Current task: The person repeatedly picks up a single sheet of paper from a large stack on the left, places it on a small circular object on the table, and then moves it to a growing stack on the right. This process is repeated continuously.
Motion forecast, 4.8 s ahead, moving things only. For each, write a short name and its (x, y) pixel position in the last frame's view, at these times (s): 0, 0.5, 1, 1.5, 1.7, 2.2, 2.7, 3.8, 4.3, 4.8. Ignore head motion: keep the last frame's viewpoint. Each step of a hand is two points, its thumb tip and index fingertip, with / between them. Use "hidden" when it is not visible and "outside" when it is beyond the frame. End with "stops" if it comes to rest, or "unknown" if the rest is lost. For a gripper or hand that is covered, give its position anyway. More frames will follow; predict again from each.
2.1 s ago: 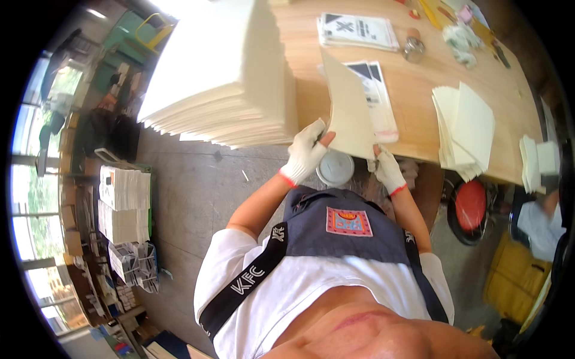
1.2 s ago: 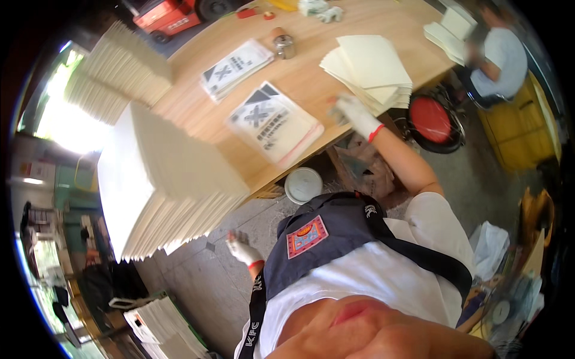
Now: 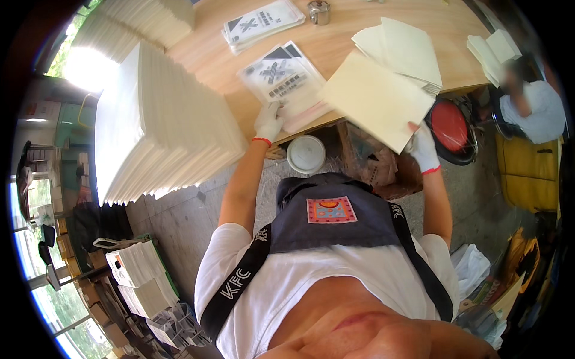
cream paper sheet: (377, 101) (333, 121) (323, 120) (308, 114) (294, 100) (296, 101) (292, 107) (194, 83) (115, 122) (115, 122)
clear printed plastic sleeve: (283, 85) (279, 83) (272, 86) (283, 96) (290, 100) (296, 102) (293, 110) (194, 82) (115, 122) (115, 122)
left hand: (277, 117)/(281, 107) (277, 115)/(286, 105) (287, 122)/(281, 111) (318, 147)/(318, 140) (312, 147)/(316, 145) (289, 152)/(294, 151) (278, 158)/(276, 149) (176, 173)/(169, 177) (128, 211)/(122, 202) (281, 163)/(282, 158)
right hand: (410, 119)/(407, 110) (362, 141)/(360, 136) (350, 145)/(347, 139) (328, 144)/(324, 138) (321, 131)/(314, 131) (298, 152)/(298, 145) (375, 154)/(376, 146) (273, 88)/(259, 87) (185, 84)/(192, 103) (398, 73)/(399, 69)

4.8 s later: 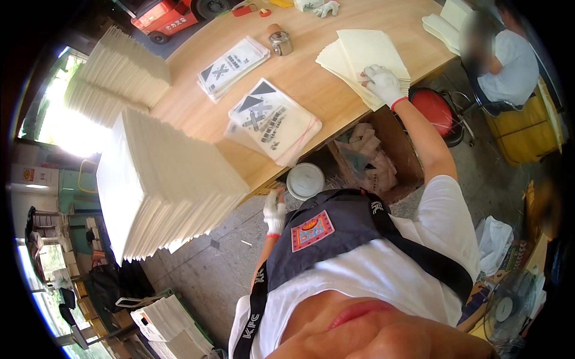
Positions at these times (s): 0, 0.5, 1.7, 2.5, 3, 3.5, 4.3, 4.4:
cream paper sheet: (373, 56) (379, 74) (329, 138) (319, 141) (312, 142) (310, 152) (281, 133) (281, 132)
clear printed plastic sleeve: (272, 123) (270, 124) (262, 128) (259, 126) (258, 126) (271, 135) (278, 136) (278, 136)
left hand: (282, 196)/(281, 190) (285, 148)/(280, 139) (281, 154)/(278, 143) (266, 154)/(269, 147) (280, 148)/(267, 146) (298, 166)/(302, 158) (287, 185)/(291, 182) (286, 184)/(290, 181)
right hand: (366, 80)/(367, 76) (381, 116)/(386, 113) (361, 130)/(357, 129) (353, 139)/(349, 138) (345, 148)/(343, 146) (343, 165)/(338, 160) (295, 181)/(294, 176) (295, 181)/(292, 176)

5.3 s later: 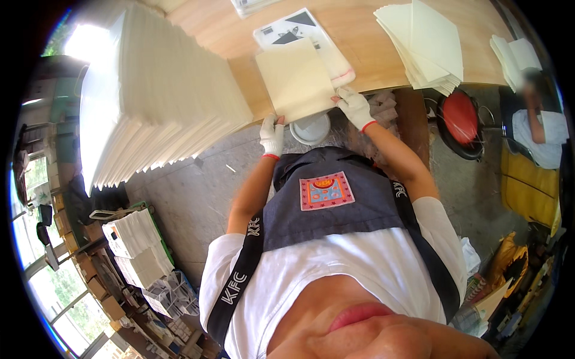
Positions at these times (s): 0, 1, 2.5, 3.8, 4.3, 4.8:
cream paper sheet: (296, 81) (135, 58) (97, 108) stops
clear printed plastic sleeve: (296, 81) (135, 58) (97, 108) stops
cream paper sheet: (437, 38) (437, 38) (453, 51) (336, 92) (334, 94) (335, 88)
clear printed plastic sleeve: (314, 38) (314, 38) (291, 57) (283, 48) (287, 49) (288, 50)
left hand: (283, 119)/(279, 121) (91, 170)/(95, 153) (300, 91)/(299, 81) (272, 82)/(279, 69) stops
right hand: (337, 99)/(339, 97) (225, 32)/(223, 50) (466, 80)/(467, 75) (380, 100)/(376, 98) (372, 104)/(370, 101) (377, 101)/(375, 99)

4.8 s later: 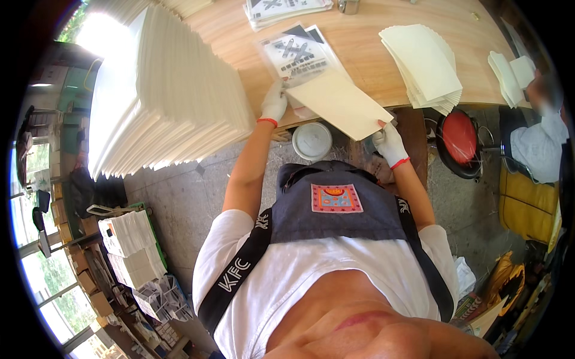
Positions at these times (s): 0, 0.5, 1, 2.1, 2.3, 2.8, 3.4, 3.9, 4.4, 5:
cream paper sheet: (340, 104) (339, 107) (332, 110) (309, 85) (307, 85) (305, 90) (302, 96) (135, 95) (112, 96) (112, 96)
clear printed plastic sleeve: (298, 65) (299, 63) (287, 74) (310, 87) (308, 87) (306, 93) (302, 96) (138, 93) (112, 96) (112, 96)
clear printed plastic sleeve: hidden hidden hidden hidden hidden hidden (311, 55) (311, 55) (311, 55) (310, 70)
left hand: (281, 95)/(287, 82) (283, 92)/(288, 77) (301, 102)/(299, 94) (298, 134)/(301, 133) (293, 135)/(296, 136) (296, 139)/(294, 136) (286, 128)/(286, 131) (94, 169)/(86, 154) (157, 175)/(156, 163) (311, 106)/(312, 92)
right hand: (379, 120)/(377, 117) (374, 123)/(373, 120) (370, 127)/(368, 123) (308, 135)/(307, 129) (327, 130)/(325, 129) (358, 126)/(357, 116) (352, 110)/(350, 121) (223, 45)/(219, 54) (266, 67)/(267, 85) (432, 92)/(428, 95)

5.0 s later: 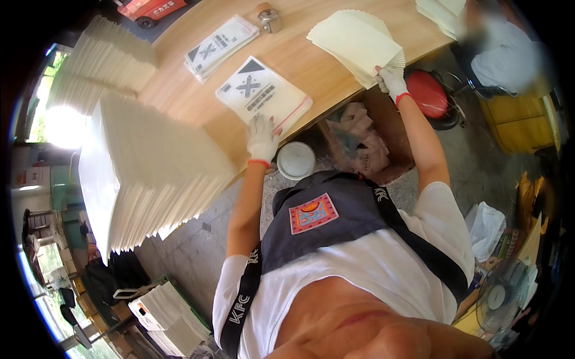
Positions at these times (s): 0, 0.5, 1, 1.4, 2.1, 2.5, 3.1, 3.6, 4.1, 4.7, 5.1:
cream paper sheet: (358, 45) (357, 63) (315, 126) (308, 119) (273, 107) (270, 107) (275, 112) (270, 125) (257, 119) (92, 192) (102, 174)
clear printed plastic sleeve: (264, 99) (264, 100) (257, 96) (255, 93) (267, 104) (268, 106) (273, 111) (270, 125) (258, 118) (92, 190) (103, 173)
left hand: (277, 131)/(272, 118) (260, 126)/(262, 117) (256, 130)/(260, 122) (261, 129)/(258, 116) (299, 149)/(302, 144) (276, 158)/(280, 157) (271, 166)/(268, 159) (269, 161)/(267, 166) (256, 153)/(250, 158) (102, 243)/(101, 233) (103, 251)/(96, 220)
right hand: (378, 68)/(376, 72) (392, 81)/(391, 73) (352, 130)/(347, 126) (342, 131)/(340, 127) (308, 129)/(301, 127) (288, 154)/(287, 150) (387, 146)/(384, 135) (310, 131)/(314, 128) (303, 123)/(299, 128) (126, 140)/(146, 138) (106, 79)/(106, 96)

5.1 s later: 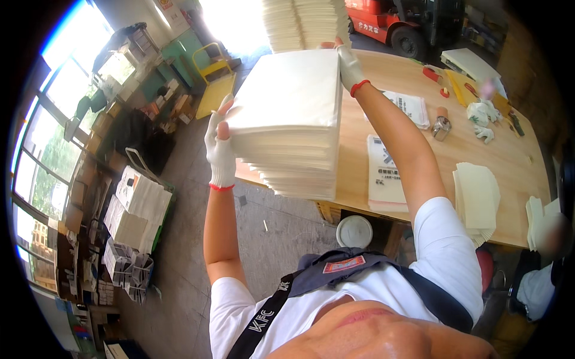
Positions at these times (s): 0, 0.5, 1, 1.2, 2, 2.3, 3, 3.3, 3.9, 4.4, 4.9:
cream paper sheet: (477, 199) (477, 199) (477, 199) (481, 201) (463, 212) (415, 232) (413, 220) (419, 215) (408, 218) (411, 214) (397, 217)
clear printed plastic sleeve: (386, 175) (386, 175) (386, 175) (386, 175) (391, 174) (392, 169) (391, 165) (393, 162) (388, 167) (386, 168) (374, 182)
left hand: (223, 125)/(232, 102) (214, 134)/(214, 106) (316, 234)/(317, 226) (365, 217)/(373, 207) (377, 194)/(381, 188) (376, 194)/(381, 185) (375, 179)/(384, 177) (375, 182)/(385, 178) (371, 202)/(383, 200) (372, 203)/(375, 202) (368, 214)/(379, 218)
right hand: (337, 41)/(323, 49) (355, 44)/(347, 47) (449, 229)/(446, 225) (472, 233)/(465, 237) (470, 241)/(471, 235) (431, 252)/(425, 244) (417, 248)/(418, 244) (419, 244)/(419, 241) (406, 248)/(405, 244) (408, 244)/(408, 242) (394, 247)/(392, 243)

